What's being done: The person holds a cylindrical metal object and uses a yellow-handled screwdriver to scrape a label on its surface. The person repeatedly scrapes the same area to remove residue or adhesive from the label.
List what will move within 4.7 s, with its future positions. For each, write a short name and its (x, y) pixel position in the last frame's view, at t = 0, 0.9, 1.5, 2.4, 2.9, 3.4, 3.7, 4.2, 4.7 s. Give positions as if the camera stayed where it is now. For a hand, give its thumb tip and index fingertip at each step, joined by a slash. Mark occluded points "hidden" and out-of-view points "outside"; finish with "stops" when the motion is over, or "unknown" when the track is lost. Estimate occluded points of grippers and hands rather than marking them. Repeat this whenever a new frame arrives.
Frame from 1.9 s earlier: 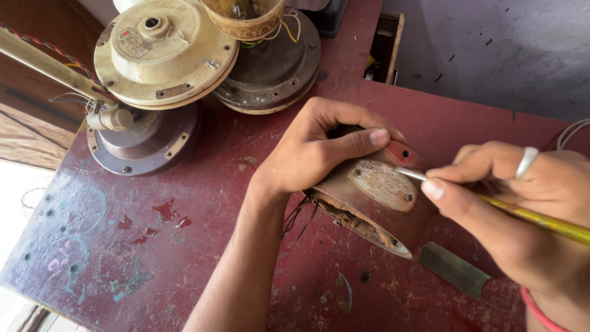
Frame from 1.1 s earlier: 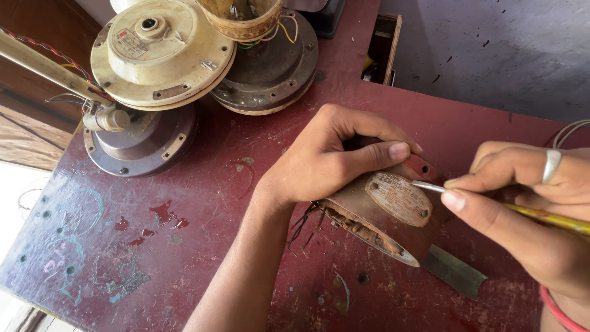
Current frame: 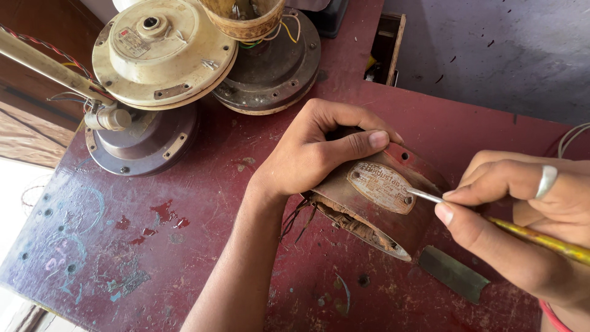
rusty cylindrical motor housing: (376, 196) (372, 193) (372, 191) (375, 192) (375, 192) (378, 193) (381, 194) (389, 198) (382, 193)
yellow-handled screwdriver: (529, 235) (528, 233) (522, 253) (523, 244) (522, 251) (508, 236) (511, 233) (530, 241) (507, 238)
left hand: (384, 141)/(397, 142) (380, 136)/(392, 139) (382, 135)/(394, 138) (383, 136)/(393, 139) (383, 137)/(392, 139) (389, 137)/(398, 139) (393, 140)/(404, 141) (404, 144)/(415, 145) (398, 139)/(407, 139)
right hand: (438, 205)/(444, 211) (439, 204)/(444, 210) (425, 212)/(433, 217) (424, 204)/(429, 214) (425, 207)/(429, 213) (425, 196)/(429, 197) (429, 201)/(434, 201) (429, 207)/(435, 215) (426, 207)/(430, 207)

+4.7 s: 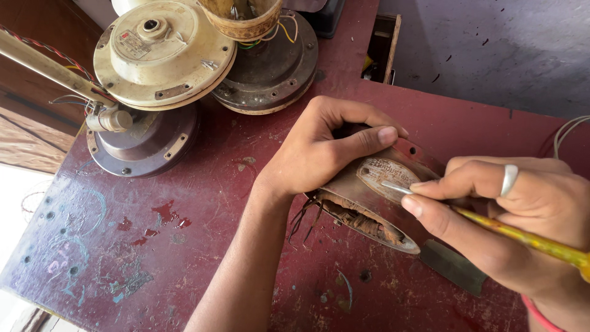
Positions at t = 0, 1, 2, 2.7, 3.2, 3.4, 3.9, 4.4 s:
yellow-handled screwdriver: (505, 230) (513, 233) (522, 241) (536, 197) (528, 149) (524, 130) (516, 117) (515, 117)
right hand: (425, 201)/(429, 202) (424, 203)/(425, 208) (421, 211)/(429, 217) (459, 191)/(460, 182) (446, 173)/(438, 166) (449, 172)/(439, 170) (428, 172)/(428, 170) (430, 169)/(428, 166)

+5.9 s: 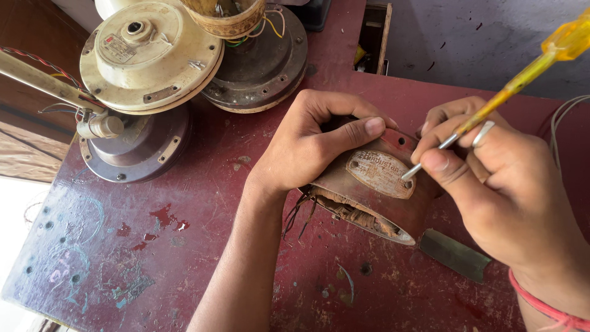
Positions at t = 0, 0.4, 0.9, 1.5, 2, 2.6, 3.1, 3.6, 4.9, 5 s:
yellow-handled screwdriver: (501, 98) (499, 97) (503, 98) (493, 105) (496, 104) (504, 101) (506, 99) (506, 102) (510, 224) (513, 219)
left hand: (381, 125)/(391, 131) (384, 127)/(392, 131) (381, 125)/(391, 131) (385, 129)/(395, 131) (387, 130)/(396, 133) (388, 129)/(397, 132) (390, 132)/(398, 136) (393, 134)/(402, 136) (388, 128)/(397, 130) (387, 129)/(397, 131)
right hand: (425, 155)/(424, 156) (432, 155)/(427, 156) (430, 153)/(426, 153) (417, 170)/(411, 167) (417, 170)/(414, 163) (427, 158)/(423, 152) (426, 153)/(424, 152) (420, 153)/(421, 152) (422, 192)/(422, 183) (424, 189)/(423, 178)

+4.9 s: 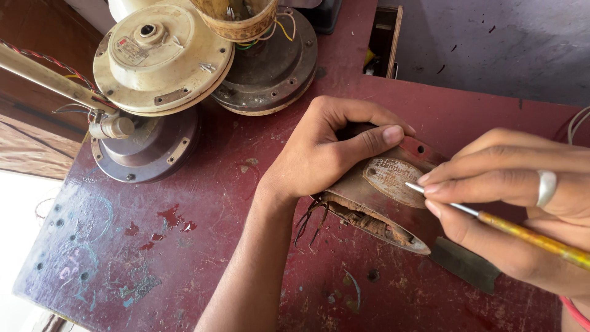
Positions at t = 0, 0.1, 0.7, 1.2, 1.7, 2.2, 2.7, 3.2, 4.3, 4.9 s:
rusty cylindrical motor housing: (387, 191) (387, 190) (387, 192) (387, 193) (388, 192) (387, 192) (382, 192) (382, 191) (398, 198) (393, 193)
yellow-handled screwdriver: (525, 235) (529, 230) (528, 226) (524, 230) (535, 215) (533, 210) (529, 208) (535, 209) (545, 202) (551, 201)
left hand: (399, 134)/(408, 136) (398, 134)/(408, 136) (398, 136)/(406, 136) (398, 138)/(407, 137) (398, 136)/(408, 138) (402, 137)/(411, 139) (392, 135)/(404, 138) (392, 134)/(402, 136) (412, 144)/(421, 142) (405, 138)/(413, 139)
right hand: (433, 199)/(434, 191) (435, 196)/(435, 186) (428, 197)/(440, 189) (427, 189)/(446, 194) (425, 185)/(441, 191) (437, 185)/(442, 188) (433, 180)/(438, 182) (434, 185)/(437, 186) (442, 180)/(450, 187) (442, 181)/(448, 185)

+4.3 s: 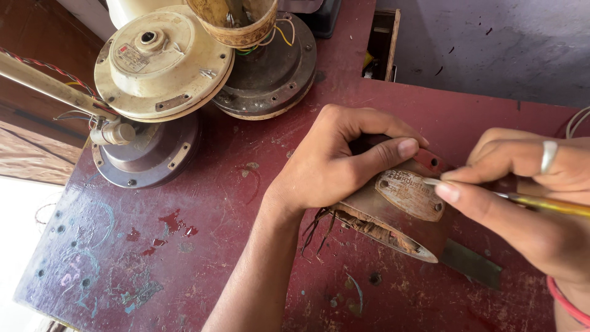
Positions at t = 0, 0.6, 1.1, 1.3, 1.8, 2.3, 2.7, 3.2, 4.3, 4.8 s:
rusty cylindrical motor housing: (398, 200) (393, 196) (390, 195) (388, 193) (379, 187) (378, 186) (377, 186) (382, 189) (390, 193) (386, 193)
yellow-handled screwdriver: (544, 203) (550, 202) (550, 196) (553, 204) (526, 208) (528, 200) (528, 207) (517, 203) (539, 205) (534, 213)
left hand: (411, 147)/(421, 144) (405, 141)/(412, 141) (402, 141)/(410, 141) (399, 138)/(408, 141) (392, 134)/(398, 137) (389, 133)/(395, 136) (387, 131)/(395, 135) (393, 134)/(402, 137) (399, 141)/(407, 141) (398, 142)/(406, 141)
right hand: (442, 182)/(450, 189) (442, 183)/(447, 187) (465, 178)/(467, 170) (487, 180)/(479, 171) (440, 186)/(448, 183) (442, 180)/(443, 187) (442, 179)/(440, 177) (447, 178)/(448, 174) (449, 185)/(453, 189) (442, 186)/(446, 191)

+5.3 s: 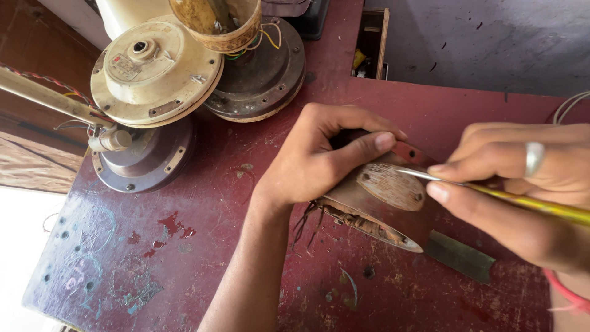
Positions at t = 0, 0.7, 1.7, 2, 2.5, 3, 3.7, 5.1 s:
rusty cylindrical motor housing: (381, 192) (386, 194) (388, 196) (389, 195) (388, 196) (390, 199) (410, 219) (432, 177)
yellow-handled screwdriver: (520, 200) (528, 203) (513, 211) (515, 211) (512, 218) (520, 218) (562, 186) hidden
left hand: (393, 140)/(402, 139) (397, 144)/(406, 142) (404, 146)/(414, 139) (382, 132)/(413, 139) (375, 124)/(410, 141) (379, 126)/(417, 147) (428, 175)/(442, 173) (505, 162)/(481, 134)
right hand: (434, 183)/(435, 189) (442, 187)/(444, 193) (438, 186)/(444, 191) (435, 188)/(440, 194) (443, 188)/(443, 189) (435, 195)/(435, 200) (493, 173)/(499, 156) outside

